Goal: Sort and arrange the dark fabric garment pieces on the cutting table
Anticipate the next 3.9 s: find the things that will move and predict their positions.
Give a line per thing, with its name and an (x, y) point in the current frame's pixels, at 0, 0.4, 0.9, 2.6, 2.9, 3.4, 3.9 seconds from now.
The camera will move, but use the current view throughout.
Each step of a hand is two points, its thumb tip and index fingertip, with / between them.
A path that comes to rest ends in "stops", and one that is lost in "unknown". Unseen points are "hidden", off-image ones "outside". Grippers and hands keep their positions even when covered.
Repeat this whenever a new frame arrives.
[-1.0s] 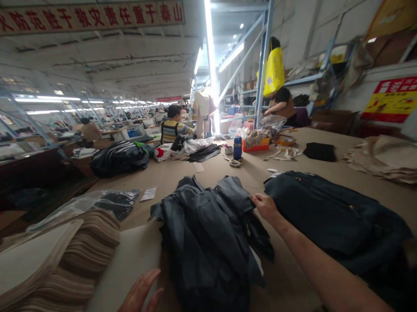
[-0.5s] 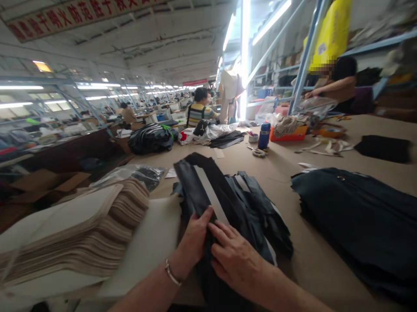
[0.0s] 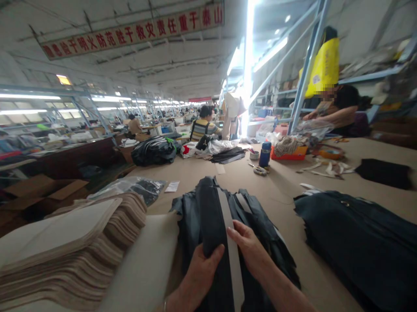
dark fabric piece with zipper and metal ring: (218, 243) (212, 220) (193, 234) (220, 279) (217, 275) (351, 225) (387, 264)
left hand: (226, 243)/(225, 242) (194, 223)/(194, 216) (195, 227)/(201, 223) (192, 217)/(196, 224) (208, 224)/(211, 221) (212, 210)/(212, 208) (235, 249)/(242, 236)
right hand: (227, 226)/(222, 225) (223, 206)/(223, 212) (207, 236)/(202, 234) (240, 275)/(245, 285) (224, 217)/(229, 223) (375, 172)/(381, 184) unknown

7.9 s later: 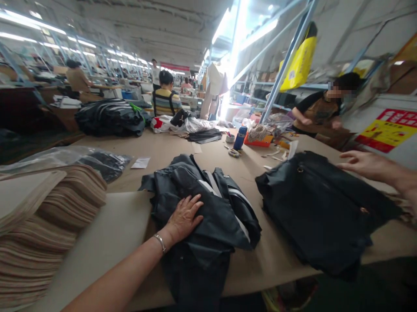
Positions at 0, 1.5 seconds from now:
dark fabric piece with zipper and grey trim: (236, 201) (202, 213)
left hand: (200, 216)/(203, 204) (193, 200)/(188, 207)

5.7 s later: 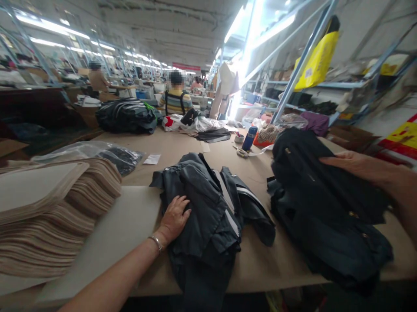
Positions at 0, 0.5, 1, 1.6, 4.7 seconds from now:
dark fabric piece with zipper and grey trim: hidden (338, 181) (341, 216) (341, 216) hidden
dark fabric piece with grey trim: (254, 211) (254, 211) (254, 211) (252, 207) (318, 227)
left hand: (188, 210)/(188, 202) (190, 211)/(189, 202) (189, 210)/(189, 202) (188, 209)/(188, 202) (201, 217)/(202, 220)

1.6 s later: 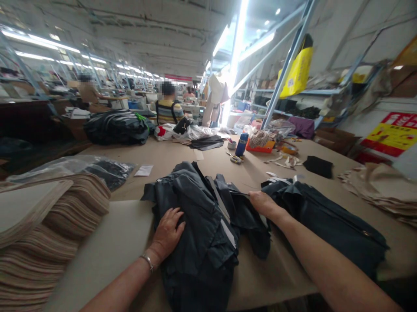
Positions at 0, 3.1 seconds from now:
dark fabric piece with grey trim: (248, 215) (313, 232)
left hand: (182, 221)/(183, 214) (196, 229)/(197, 232)
right hand: (252, 195)/(251, 199) (293, 180)/(287, 179)

